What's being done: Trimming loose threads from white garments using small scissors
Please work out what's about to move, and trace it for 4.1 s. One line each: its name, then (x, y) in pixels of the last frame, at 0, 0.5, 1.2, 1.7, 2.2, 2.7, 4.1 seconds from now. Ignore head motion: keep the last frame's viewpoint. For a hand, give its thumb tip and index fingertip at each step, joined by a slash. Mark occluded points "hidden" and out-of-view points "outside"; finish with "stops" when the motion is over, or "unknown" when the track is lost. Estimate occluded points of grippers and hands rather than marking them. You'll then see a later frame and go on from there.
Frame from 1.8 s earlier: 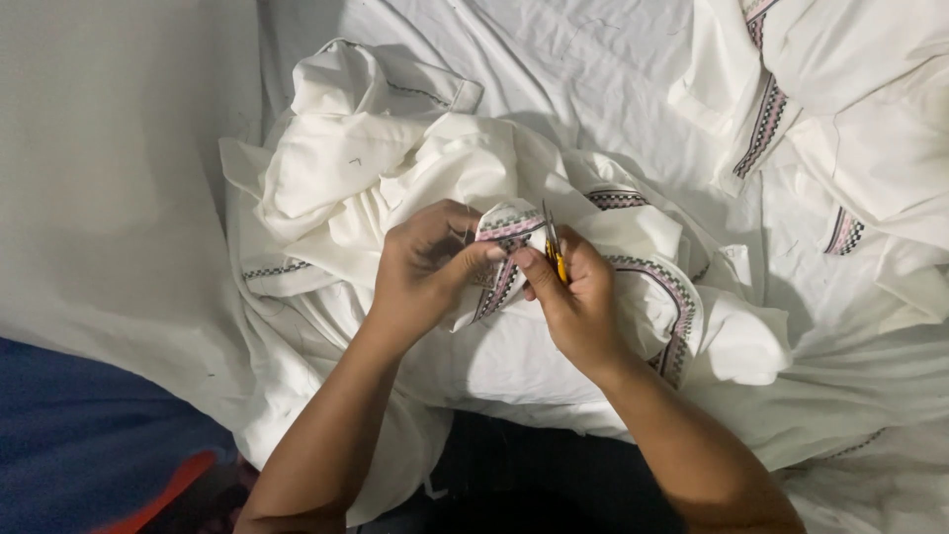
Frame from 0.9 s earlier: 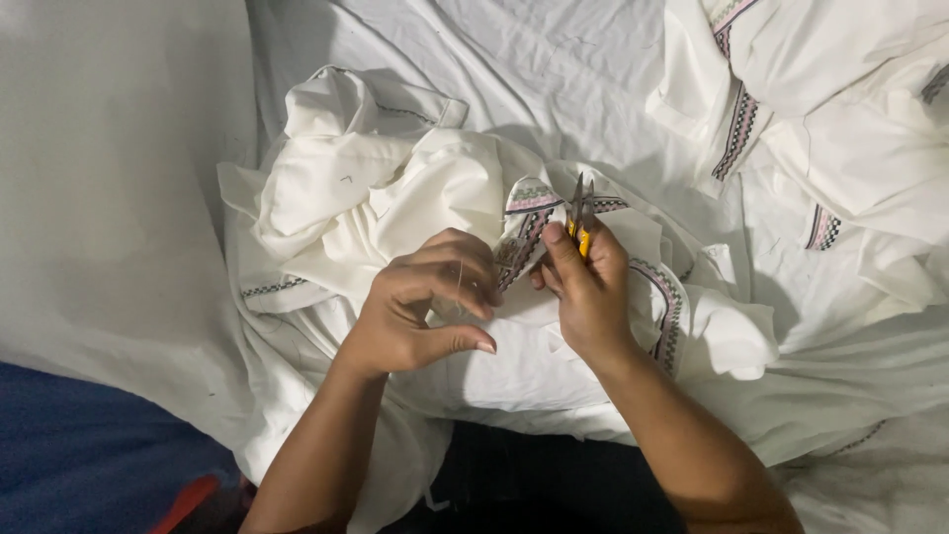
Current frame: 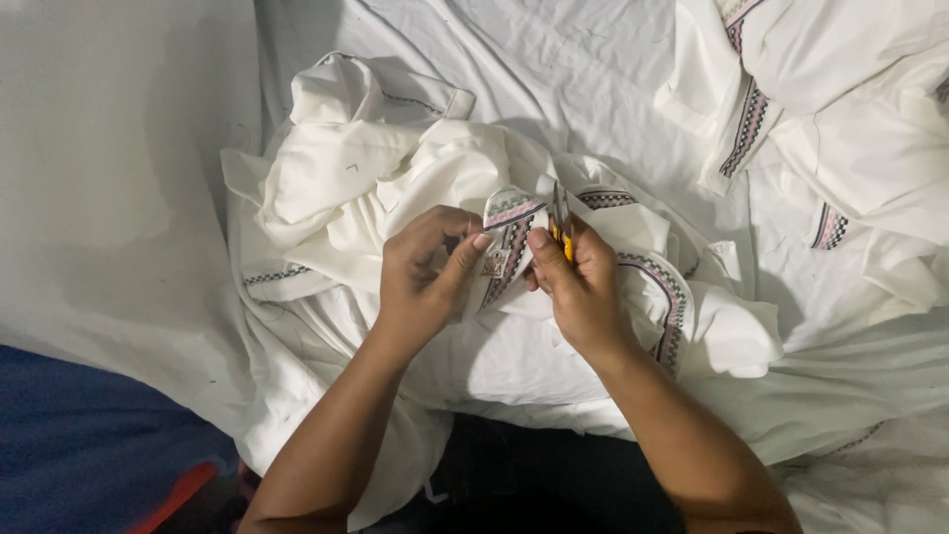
yellow-handled thread snips: (560, 227) (554, 226) (558, 234) (535, 269) (546, 244) (547, 233) (516, 248)
left hand: (484, 230)/(485, 232) (483, 235)/(489, 247) (488, 259)/(501, 264) (504, 291)/(444, 150) (507, 252)/(487, 208) (481, 226)/(484, 253) (466, 220)/(484, 254)
right hand: (535, 231)/(539, 254) (530, 242)/(531, 223) (529, 243)/(535, 212) (513, 288)/(499, 263) (517, 258)/(517, 245) (534, 243)/(522, 235) (517, 257)/(511, 230)

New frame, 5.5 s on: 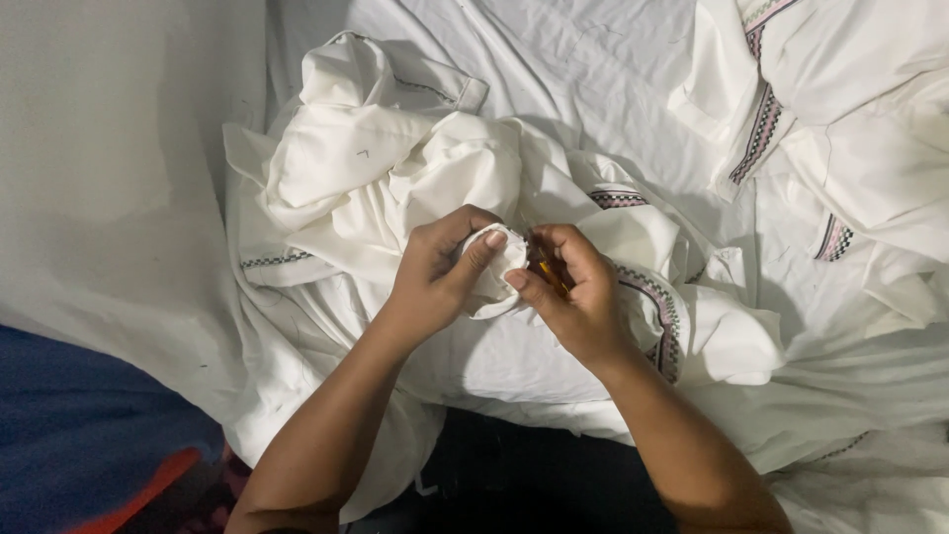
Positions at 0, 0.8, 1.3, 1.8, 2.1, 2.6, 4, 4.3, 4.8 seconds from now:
yellow-handled thread snips: (544, 264) (622, 223) (678, 217) (679, 221) (638, 229) (574, 237) (709, 261) (810, 258) (843, 238)
white garment with pink patterned trim: (497, 231) (514, 231) (530, 219) (532, 204) (526, 223) (488, 232) (510, 188) (533, 176) (581, 191)
left hand: (501, 233)/(505, 249) (534, 290)/(518, 199) (421, 209)/(448, 176) (525, 281)/(525, 228) (544, 291)/(532, 217) (417, 223)/(432, 223) (416, 212)/(420, 188) (301, 168)/(311, 135) (454, 257)/(445, 162)
right hand: (513, 271)/(522, 245) (595, 225)/(589, 225) (644, 214)/(642, 205) (655, 215)/(642, 205) (606, 228)/(602, 227) (524, 257)/(563, 228) (766, 194)/(768, 213) (877, 195)/(862, 212) (920, 178)/(880, 160)

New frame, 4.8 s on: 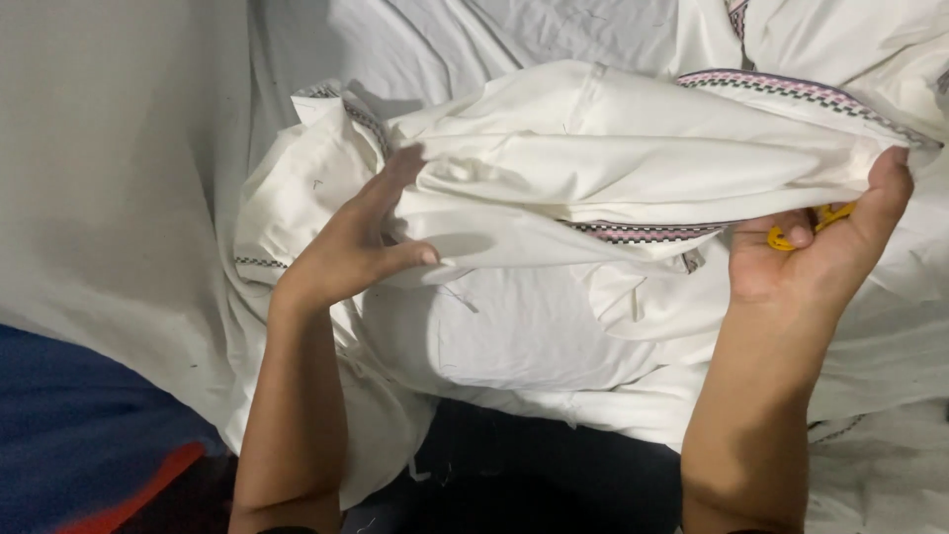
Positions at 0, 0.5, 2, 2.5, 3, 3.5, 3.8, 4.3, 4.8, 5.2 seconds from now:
yellow-handled thread snips: (823, 217) (800, 203) (787, 212) (790, 210) (845, 166) (662, 231) (593, 214) (780, 168) (767, 202) (574, 239)
white garment with pink patterned trim: (564, 178) (539, 159) (537, 166) (534, 165) (533, 161) (524, 165) (510, 174) (511, 173) (499, 172) (501, 185)
left hand: (434, 246)/(425, 152) (361, 163)/(330, 134) (427, 207)/(422, 183) (427, 239)/(426, 215) (370, 164)/(368, 164) (361, 165)/(361, 197) (381, 190)/(383, 203) (402, 193)/(393, 191) (404, 190)/(402, 214) (478, 248)/(473, 228)
right hand: (896, 152)/(859, 136) (826, 153)/(804, 147) (840, 140)/(795, 134) (802, 143)/(797, 149) (776, 166)/(808, 153) (616, 207)/(649, 185) (570, 205)/(583, 192) (731, 150)/(737, 167) (741, 151)/(748, 153) (529, 226)/(542, 211)

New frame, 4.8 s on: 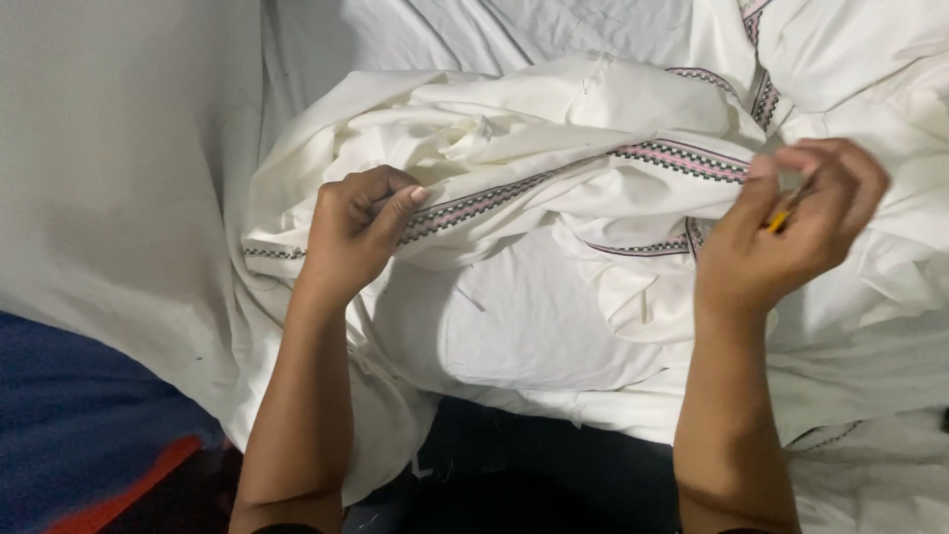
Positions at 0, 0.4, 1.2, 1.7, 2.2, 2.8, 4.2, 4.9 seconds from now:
yellow-handled thread snips: (787, 208) (589, 239) (720, 175) (640, 256) (586, 259) (595, 239) (582, 235) (568, 242)
left hand: (422, 186)/(418, 210) (497, 246)/(491, 226) (481, 247)/(462, 163) (442, 221)/(432, 164) (460, 212)/(456, 171) (478, 222)/(477, 175) (438, 192)/(446, 174) (456, 199)/(471, 216)
right hand: (762, 157)/(770, 159) (545, 226)/(558, 211) (676, 167)/(673, 191) (624, 201)/(620, 202) (543, 241)/(541, 226) (554, 224)/(556, 229) (535, 223)/(541, 221) (531, 224)/(532, 220)

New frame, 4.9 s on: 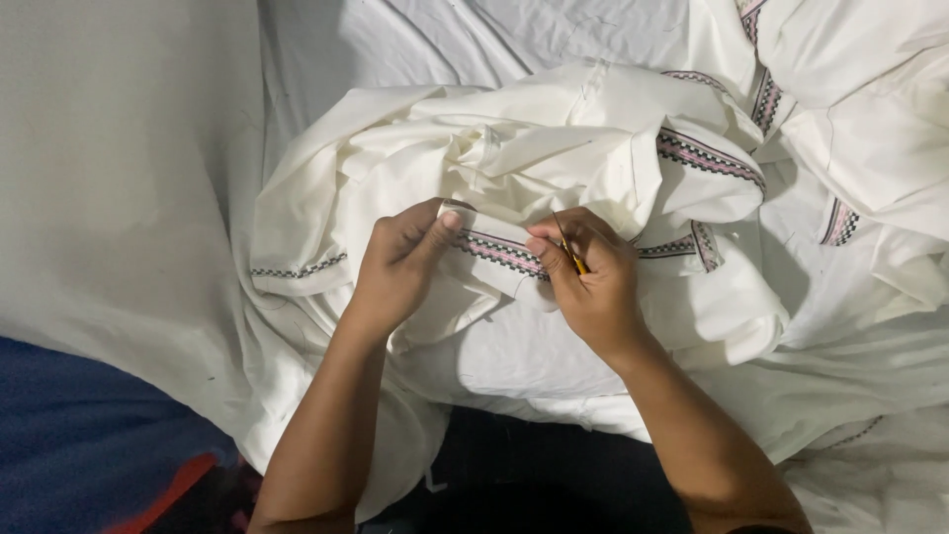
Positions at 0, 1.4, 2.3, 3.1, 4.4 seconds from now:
yellow-handled thread snips: (571, 252) (529, 293) (552, 290) (544, 275) (572, 240)
left hand: (457, 215)/(472, 230) (414, 202)/(438, 207) (445, 236)/(456, 222) (426, 209)/(432, 198) (501, 280)/(499, 260)
right hand: (532, 236)/(533, 232) (487, 288)/(491, 270) (495, 294)/(502, 282) (499, 283)/(515, 276) (578, 216)/(568, 215)

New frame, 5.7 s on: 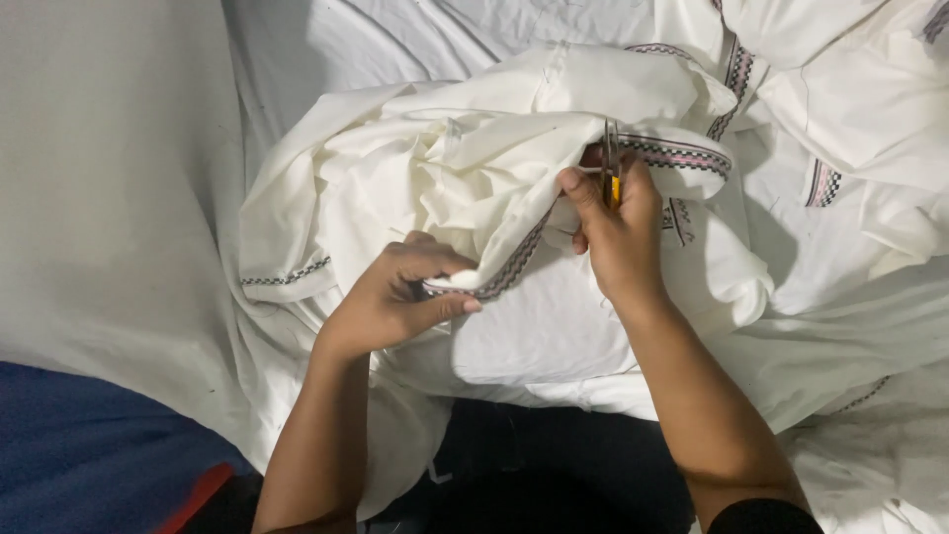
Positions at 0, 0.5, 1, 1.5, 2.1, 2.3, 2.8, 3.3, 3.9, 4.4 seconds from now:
yellow-handled thread snips: (611, 172) (634, 167) (648, 164) (624, 175) (643, 161) (646, 155) (578, 242) (510, 265) (545, 243) (569, 214)
left hand: (484, 307)/(486, 290) (471, 273)/(466, 251) (480, 296)/(489, 289) (473, 310)/(499, 306) (459, 280)/(465, 257) (479, 306)/(483, 293) (433, 229)/(439, 221) (474, 263)/(476, 249) (466, 299)/(468, 286) (448, 331)/(443, 319)
right hand: (567, 171)/(584, 168) (569, 172)/(605, 157) (583, 169)/(612, 162) (593, 196)/(616, 134) (605, 168)/(618, 148) (607, 159)/(619, 148) (522, 241)/(542, 200) (498, 250)/(492, 224) (542, 217)/(525, 203) (564, 181)/(553, 173)

